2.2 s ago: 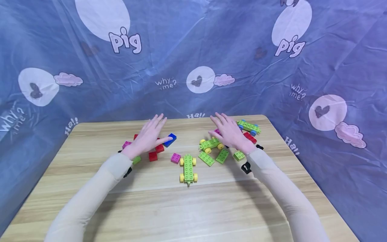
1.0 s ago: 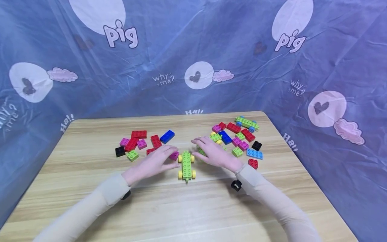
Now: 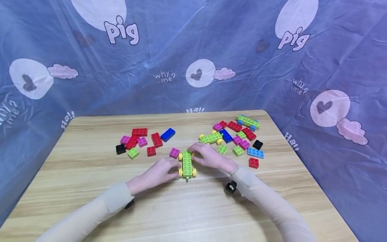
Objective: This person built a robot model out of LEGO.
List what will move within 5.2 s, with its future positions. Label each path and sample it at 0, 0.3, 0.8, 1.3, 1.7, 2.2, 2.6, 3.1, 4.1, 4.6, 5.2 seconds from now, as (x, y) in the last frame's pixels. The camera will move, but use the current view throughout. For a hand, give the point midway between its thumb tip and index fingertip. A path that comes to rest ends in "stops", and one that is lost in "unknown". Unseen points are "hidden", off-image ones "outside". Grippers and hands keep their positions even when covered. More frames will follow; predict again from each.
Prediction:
pink square brick: (174, 153) (174, 153) (174, 153) (174, 153) (174, 153) (175, 153) (175, 154) (174, 150) (181, 153) (183, 154) (184, 154)
left hand: (184, 174) (184, 173) (185, 173) (176, 155) (176, 153) (176, 153) (177, 154) (176, 150) (184, 155) (186, 157) (188, 156)

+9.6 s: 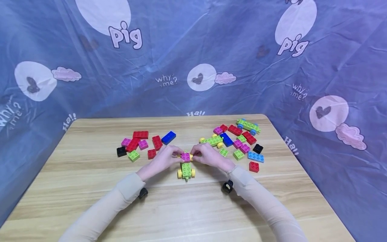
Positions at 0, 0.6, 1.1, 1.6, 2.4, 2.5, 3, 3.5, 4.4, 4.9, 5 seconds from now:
right hand: (195, 158) (195, 158) (195, 158) (194, 158) (194, 158) (194, 158) (194, 158) (194, 158) (205, 156) (205, 161) (205, 161)

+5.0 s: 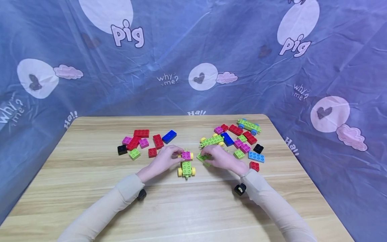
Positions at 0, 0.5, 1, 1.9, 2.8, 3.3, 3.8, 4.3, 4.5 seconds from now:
lime green rectangular plate: (204, 158) (204, 159) (205, 161) (204, 162) (202, 158) (195, 155) (189, 156) stops
right hand: (206, 161) (205, 162) (208, 163) (208, 163) (205, 159) (198, 157) (192, 157) stops

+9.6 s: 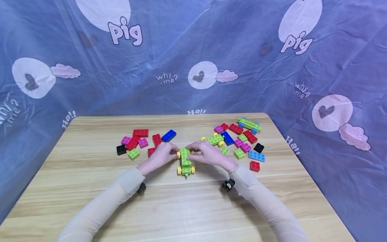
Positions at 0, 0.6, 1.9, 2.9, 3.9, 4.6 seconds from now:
red square brick: (151, 152) (151, 152) (151, 152) (152, 153) (157, 151) (168, 145)
left hand: (182, 155) (182, 155) (162, 150) (155, 154) (161, 150) (173, 146)

